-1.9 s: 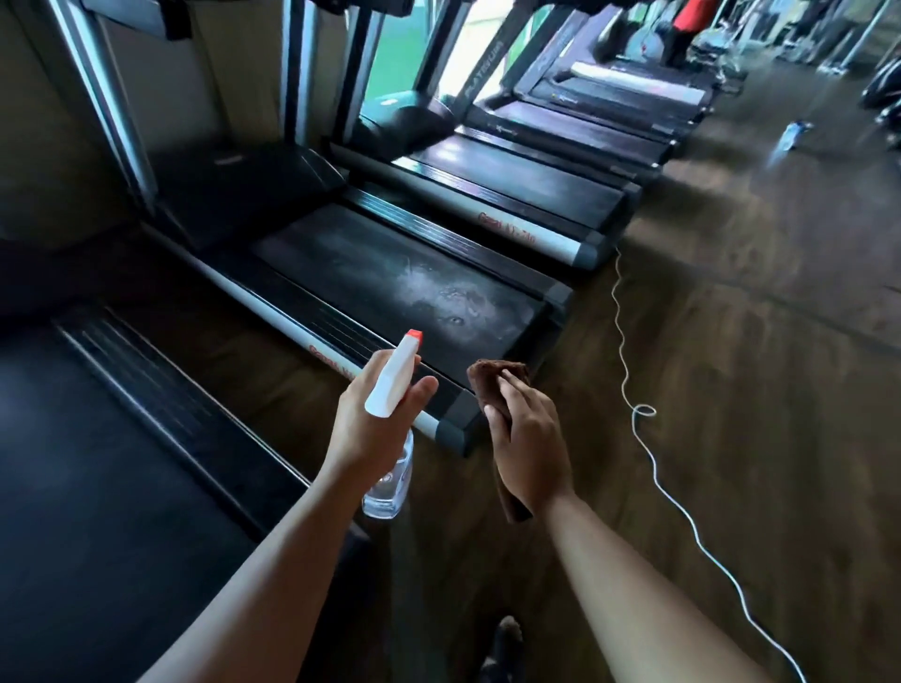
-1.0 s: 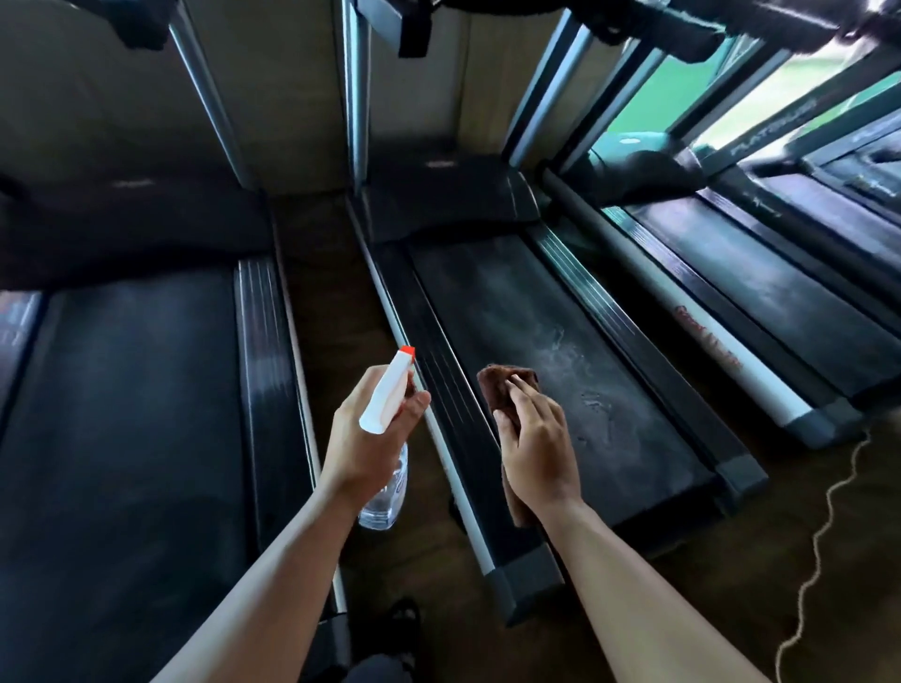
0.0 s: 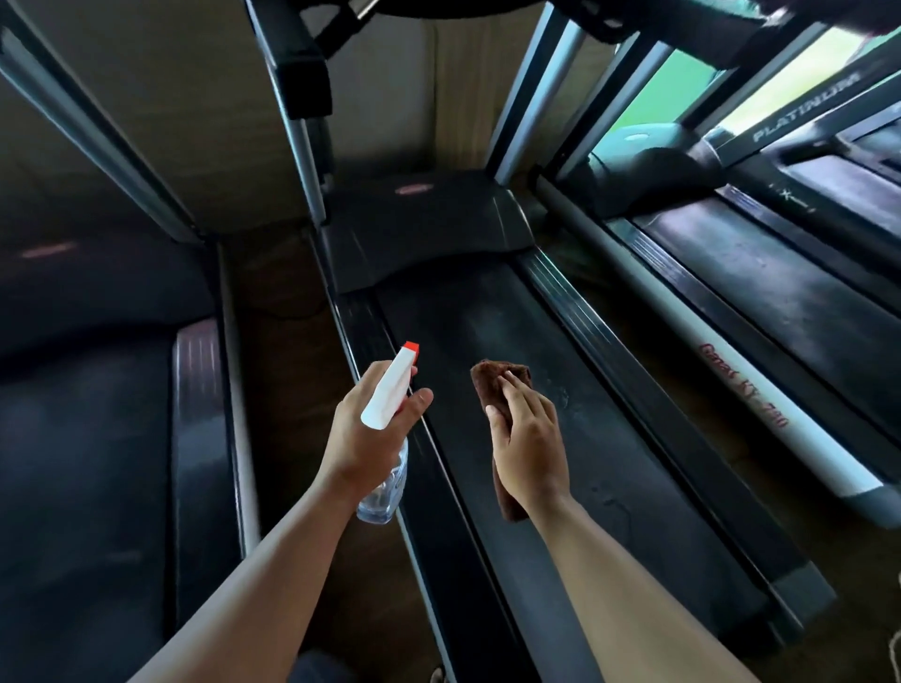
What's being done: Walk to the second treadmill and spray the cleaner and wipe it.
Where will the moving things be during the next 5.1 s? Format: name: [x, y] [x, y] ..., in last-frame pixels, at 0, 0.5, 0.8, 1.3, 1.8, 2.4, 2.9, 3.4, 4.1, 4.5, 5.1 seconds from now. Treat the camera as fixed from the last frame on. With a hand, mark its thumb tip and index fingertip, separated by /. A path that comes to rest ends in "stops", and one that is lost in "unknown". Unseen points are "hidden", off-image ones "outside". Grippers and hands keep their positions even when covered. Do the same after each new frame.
clear spray bottle with white and red nozzle: [384, 438] [458, 327] [466, 303] [424, 327] [420, 352] [438, 378] [420, 386] [359, 380] [338, 377] [352, 372] [365, 348]
folded brown cloth: [504, 414] [550, 371] [551, 376] [508, 409] [477, 431] [470, 430] [455, 433] [402, 425] [383, 424] [395, 417] [413, 401]
left hand: [428, 392]/[417, 381] [502, 312]/[500, 296] [507, 296]/[507, 286] [465, 327]/[466, 315] [454, 356]/[455, 347] [461, 381]/[465, 374] [438, 388]/[442, 381] [378, 380]/[382, 373] [356, 375]/[358, 369] [373, 366]/[374, 361] [386, 339]/[384, 338]
right hand: [494, 409]/[504, 378] [546, 364]/[562, 348] [546, 364]/[571, 355] [505, 394]/[533, 389] [476, 420]/[501, 420] [470, 422]/[486, 422] [454, 426]/[470, 425] [402, 418]/[418, 415] [381, 416]/[398, 411] [394, 408]/[410, 405] [406, 392]/[419, 387]

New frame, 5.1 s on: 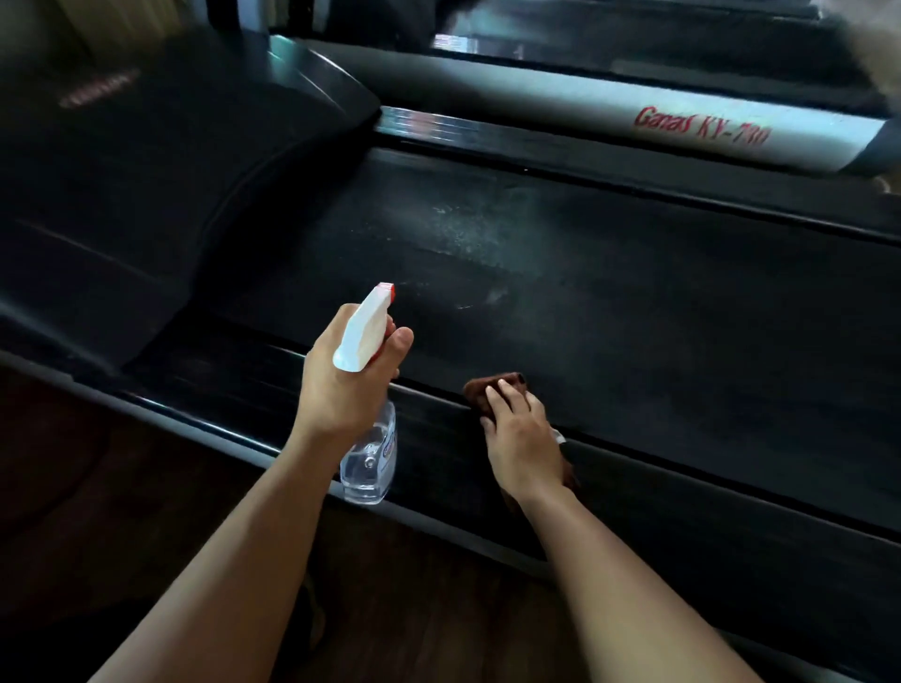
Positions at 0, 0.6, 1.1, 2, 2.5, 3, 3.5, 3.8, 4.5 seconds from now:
clear spray bottle with white and red nozzle: [366, 399] [321, 432] [342, 462] [532, 505] [601, 521] [696, 501] [699, 550] [741, 516] [464, 454]
folded brown cloth: [510, 418] [507, 417] [512, 421] [687, 509] [744, 537] [829, 574] [829, 575] [827, 574] [627, 465]
left hand: [405, 329]/[390, 334] [341, 348]/[331, 363] [376, 383]/[368, 391] [607, 451]/[597, 443] [680, 475]/[695, 477] [796, 460]/[794, 453] [803, 522]/[795, 522] [848, 491]/[817, 484] [519, 405]/[511, 387]
right hand: [484, 416]/[491, 386] [473, 425]/[488, 387] [487, 430]/[495, 394] [654, 513]/[677, 481] [707, 533]/[733, 503] [790, 561]/[820, 533] [791, 566]/[823, 538] [793, 562]/[821, 535] [598, 473]/[618, 438]

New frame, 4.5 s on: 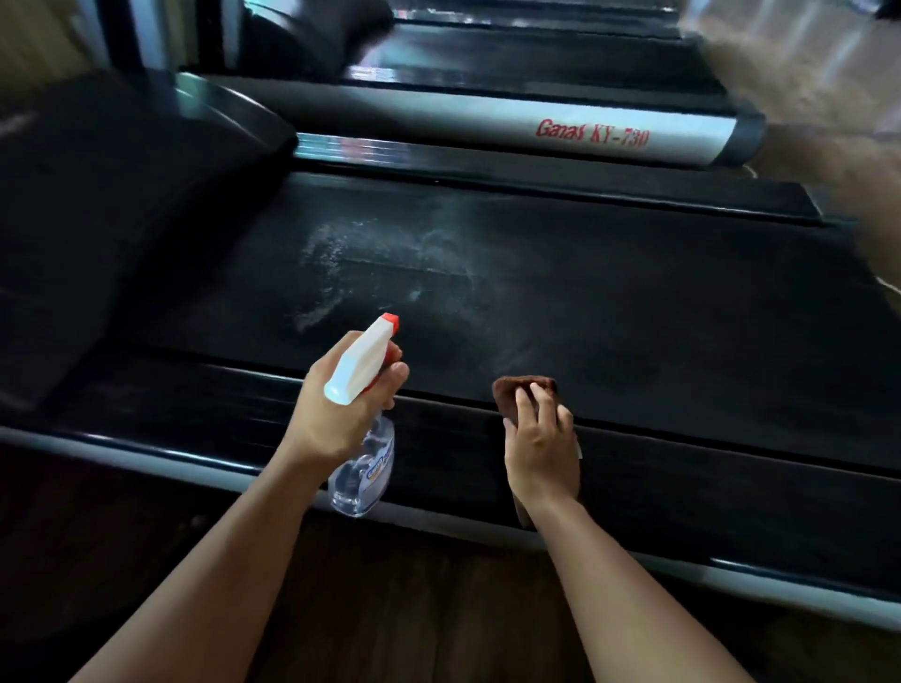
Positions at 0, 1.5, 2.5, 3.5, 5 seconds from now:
clear spray bottle with white and red nozzle: [363, 420] [91, 344] [122, 357] stops
folded brown cloth: [529, 423] [289, 381] [292, 377] [209, 317] [318, 308]
left hand: [404, 368]/[397, 355] [107, 319]/[78, 320] [316, 363]/[277, 344] [231, 311]/[213, 291] [338, 315]/[342, 291]
right hand: [506, 433]/[520, 400] [260, 386]/[273, 362] [397, 373]/[406, 356] [373, 318]/[382, 299] [375, 316]/[390, 295]

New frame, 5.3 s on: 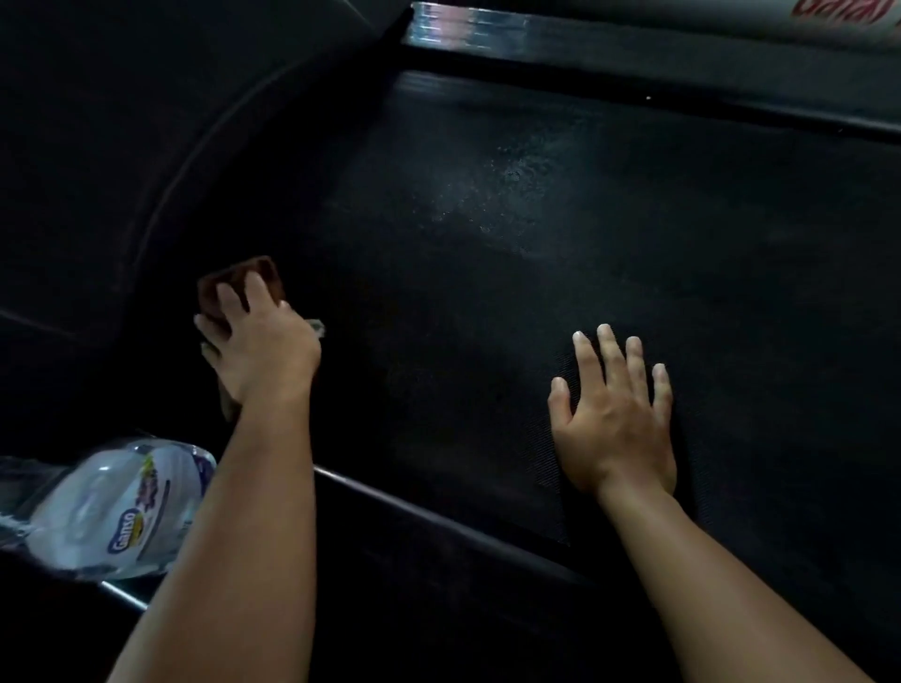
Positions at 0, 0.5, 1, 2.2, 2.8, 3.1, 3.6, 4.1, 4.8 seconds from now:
folded brown cloth: [249, 318] [459, 293] [244, 286] [466, 309] [379, 295] [452, 379] [515, 342] [605, 432] [711, 447]
left hand: [283, 307]/[253, 278] [500, 307]/[497, 251] [303, 280]/[244, 242] [508, 321]/[506, 265] [415, 302]/[401, 252] [488, 404]/[505, 350] [551, 359]/[550, 306] [634, 479]/[642, 418] [770, 506]/[763, 436]
right hand: [562, 378]/[584, 332] [561, 380]/[581, 330] [560, 381]/[583, 333] [561, 379]/[582, 331] [564, 378]/[588, 329] [568, 384]/[591, 337] [728, 465]/[736, 407] [825, 502]/[843, 444] [828, 502]/[839, 442]

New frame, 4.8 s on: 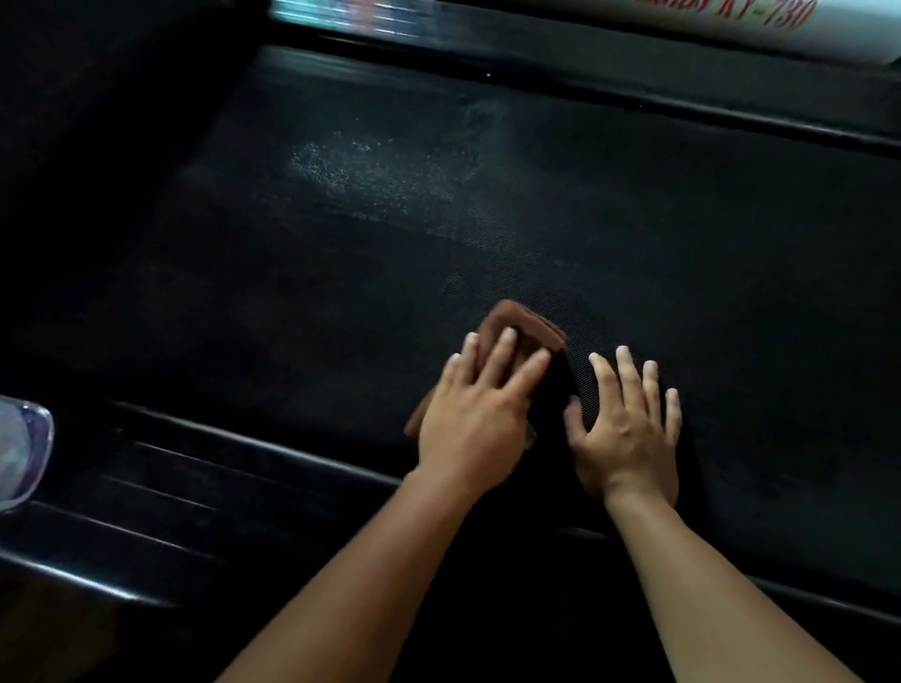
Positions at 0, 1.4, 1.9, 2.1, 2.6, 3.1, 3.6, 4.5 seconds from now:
folded brown cloth: [493, 366] [309, 268] [519, 330] [407, 328] [464, 308] [346, 332] [465, 379] [714, 431]
left hand: [525, 405]/[536, 356] [333, 278]/[325, 238] [544, 355]/[560, 309] [428, 357]/[432, 309] [494, 331]/[495, 280] [378, 352]/[371, 299] [487, 419]/[492, 355] [748, 465]/[748, 400]
right hand: [575, 400]/[598, 357] [574, 398]/[596, 358] [575, 398]/[597, 355] [575, 398]/[598, 356] [574, 398]/[597, 356] [574, 398]/[598, 356] [577, 400]/[598, 357] [778, 464]/[774, 411]

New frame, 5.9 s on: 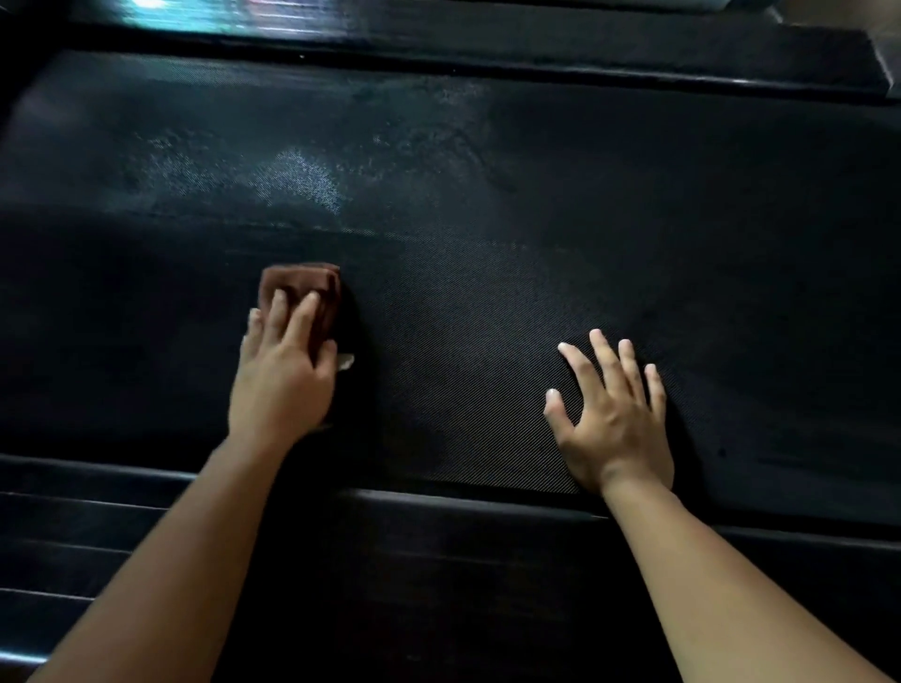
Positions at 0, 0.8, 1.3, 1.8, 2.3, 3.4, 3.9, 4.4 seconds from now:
folded brown cloth: [294, 330] [340, 352] [426, 303] [295, 358] [460, 373] [434, 366] [387, 370] [672, 372]
left hand: [329, 344]/[310, 297] [366, 379]/[360, 330] [453, 331]/[445, 276] [326, 385]/[316, 333] [489, 415]/[481, 361] [479, 401]/[464, 335] [426, 383]/[396, 330] [709, 405]/[709, 344]
right hand: [555, 393]/[566, 346] [555, 392]/[565, 347] [555, 392]/[566, 346] [555, 392]/[566, 346] [556, 393]/[567, 346] [560, 398]/[569, 351] [700, 421]/[701, 371] [748, 409]/[743, 362]

